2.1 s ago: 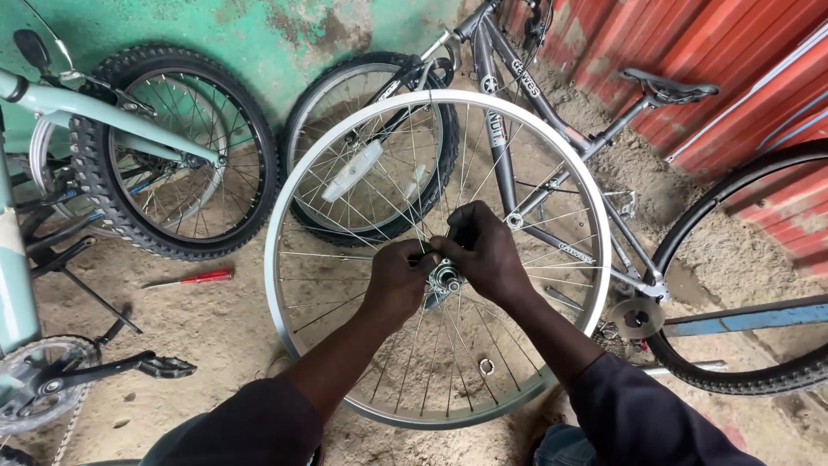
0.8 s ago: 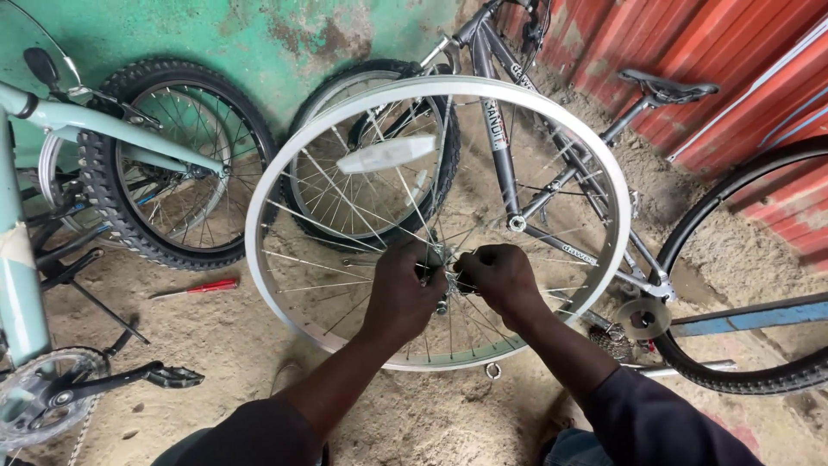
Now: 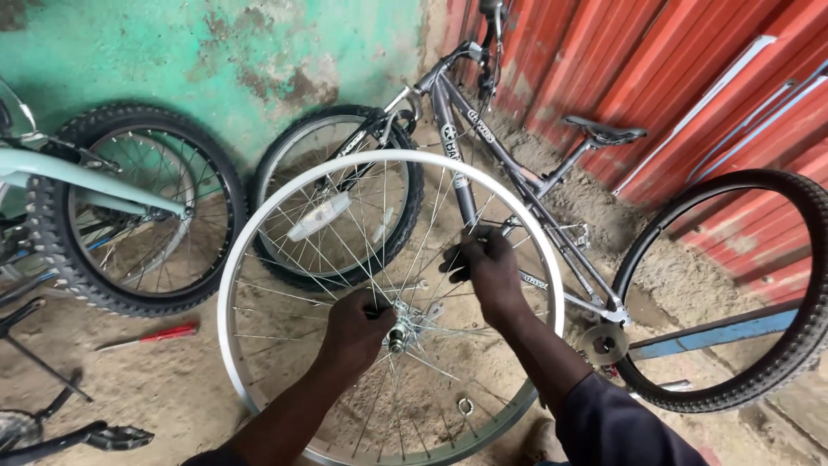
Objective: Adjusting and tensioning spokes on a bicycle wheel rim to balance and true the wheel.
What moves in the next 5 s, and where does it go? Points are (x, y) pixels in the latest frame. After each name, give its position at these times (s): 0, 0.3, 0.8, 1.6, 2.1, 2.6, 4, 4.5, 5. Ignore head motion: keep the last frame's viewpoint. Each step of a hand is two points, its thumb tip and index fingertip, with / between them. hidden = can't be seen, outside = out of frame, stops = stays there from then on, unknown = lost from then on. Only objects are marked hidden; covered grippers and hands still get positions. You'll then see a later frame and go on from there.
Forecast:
silver spoked bicycle wheel without tire: (393, 313) (393, 317) (414, 310) (411, 302) (405, 309) (386, 297) (414, 307) stops
left hand: (397, 317)/(393, 315) (391, 315)/(388, 317) (403, 305)/(406, 304) (409, 302)/(404, 299) (403, 299)/(400, 300) (387, 293)/(384, 292) (403, 303)/(410, 299) (408, 305)/(408, 300) (420, 314)/(413, 309)
right hand: (467, 236)/(465, 234) (475, 233)/(474, 230) (428, 287)/(426, 269) (444, 286)/(449, 282) (443, 310)/(447, 305) (474, 285)/(466, 280) (478, 241)/(483, 233) (478, 241)/(483, 229) (450, 246)/(456, 211)

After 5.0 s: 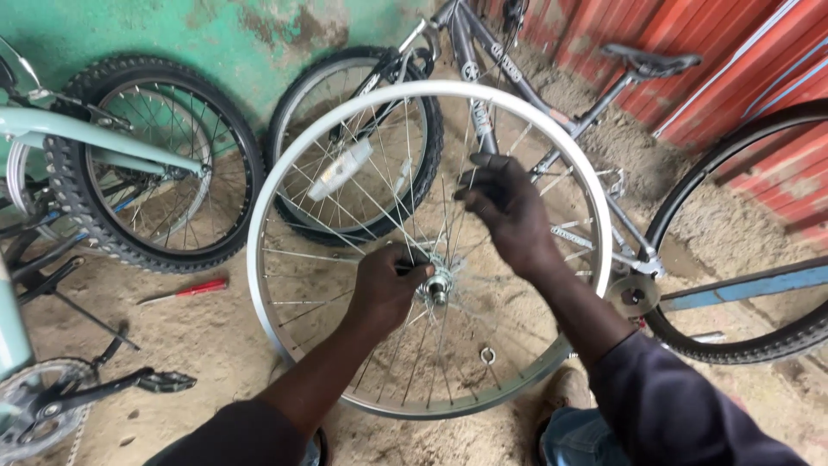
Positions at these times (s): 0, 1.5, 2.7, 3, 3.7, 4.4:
silver spoked bicycle wheel without tire: (432, 263) (466, 299) (513, 240) (501, 252) (494, 247) (498, 242)
left hand: (435, 272)/(428, 267) (461, 315)/(432, 296) (378, 220)/(386, 239) (387, 219)/(412, 222) (394, 200)/(441, 262) (393, 198)/(418, 259)
right hand: (468, 199)/(475, 159) (467, 229)/(474, 227) (544, 151)/(535, 171) (543, 157)/(532, 176) stops

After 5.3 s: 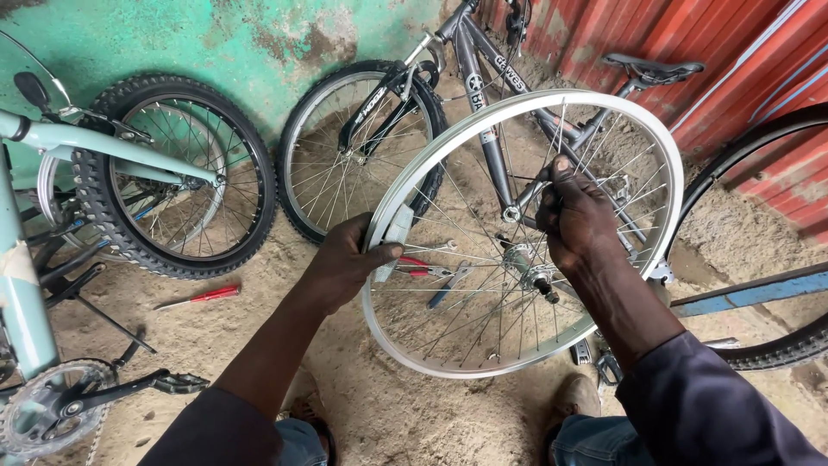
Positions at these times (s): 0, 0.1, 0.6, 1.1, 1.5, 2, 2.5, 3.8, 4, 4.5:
silver spoked bicycle wheel without tire: (521, 246) (525, 246) (527, 245) (511, 263) (518, 255) (527, 253) (522, 252) (532, 257) (533, 259) (530, 253)
left hand: (400, 250)/(397, 235) (406, 256)/(400, 242) (428, 269)/(412, 248) (422, 246)/(404, 234) (402, 261)/(393, 239) (427, 262)/(410, 252) (422, 276)/(409, 256) (433, 271)/(409, 267) (429, 282)/(411, 263) (426, 271)/(411, 260)
right hand: (567, 160)/(549, 180) (563, 159)/(546, 180) (558, 159)/(542, 180) (542, 168)/(530, 187) (572, 159)/(561, 171) (578, 156)/(561, 171) (576, 157)/(558, 173) (560, 167)/(547, 185) (561, 165)/(549, 182) (564, 162)/(549, 179)

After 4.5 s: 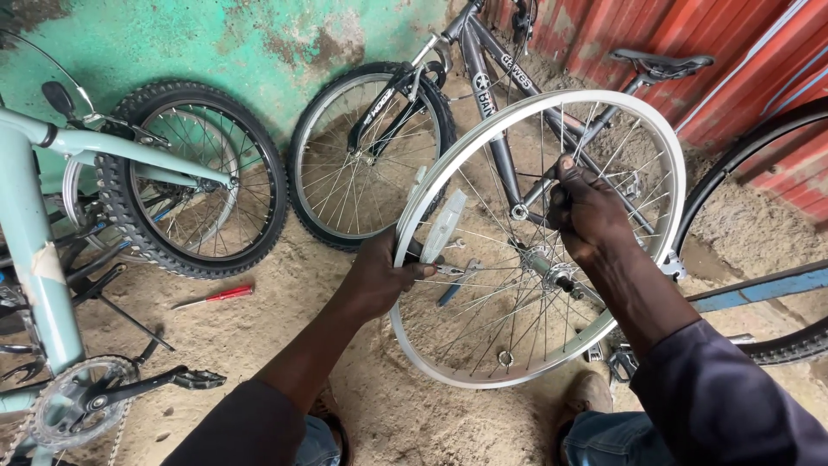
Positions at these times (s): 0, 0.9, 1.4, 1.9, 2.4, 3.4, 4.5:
silver spoked bicycle wheel without tire: (537, 250) (520, 258) (510, 265) (506, 272) (513, 272) (532, 250) (545, 251)
left hand: (434, 269)/(419, 260) (421, 233)/(404, 226) (434, 236)/(410, 214) (426, 229)/(413, 220) (422, 234)/(409, 223) (401, 283)/(388, 264) (426, 277)/(424, 265)
right hand: (569, 158)/(554, 175) (552, 165)/(542, 185) (537, 170)/(528, 189) (515, 177)/(510, 194) (513, 178)/(508, 195) (557, 159)/(544, 177) (547, 169)/(540, 192)

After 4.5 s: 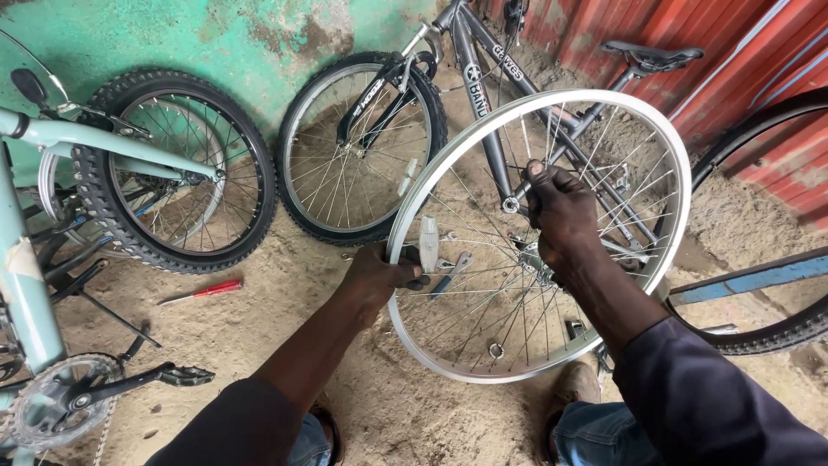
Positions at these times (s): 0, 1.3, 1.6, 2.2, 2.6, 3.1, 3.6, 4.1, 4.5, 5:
silver spoked bicycle wheel without tire: (537, 245) (427, 292) (430, 289) (440, 287) (433, 286) (424, 291) (421, 296) stops
left hand: (418, 271)/(416, 260) (429, 273)/(408, 249) (438, 279)/(426, 257) (439, 271)/(429, 251) (424, 268)/(422, 246) (426, 269)/(410, 255) (424, 239)/(425, 238) (415, 240)/(418, 254) (418, 244)/(413, 262) (410, 240)/(412, 257)
right hand: (538, 162)/(532, 186) (438, 274)/(449, 266) (439, 254)/(455, 253) (450, 240)/(462, 242) (438, 242)/(449, 243) (427, 255)/(429, 268) (430, 249)/(435, 264) (428, 266)/(428, 263) (433, 265)/(441, 239) (441, 260)/(446, 244)

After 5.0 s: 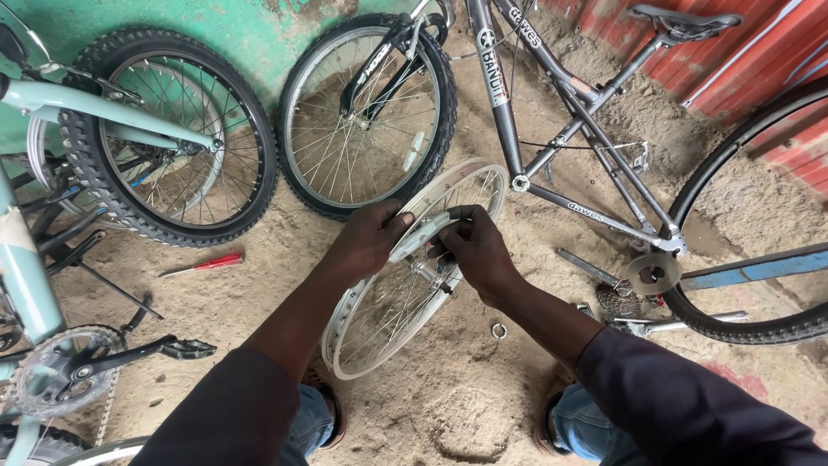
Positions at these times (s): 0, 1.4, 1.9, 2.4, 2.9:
silver spoked bicycle wheel without tire: (417, 268) (439, 244) (471, 218) (478, 218) (435, 250)
left hand: (412, 212)/(414, 229) (417, 195)/(420, 215) (395, 177)/(403, 198) (398, 176)/(406, 198) (424, 207)/(425, 227)
right hand: (444, 233)/(450, 216) (441, 229)/(446, 228) (435, 211)/(441, 203) (447, 208)/(447, 199) (487, 220)/(486, 212)

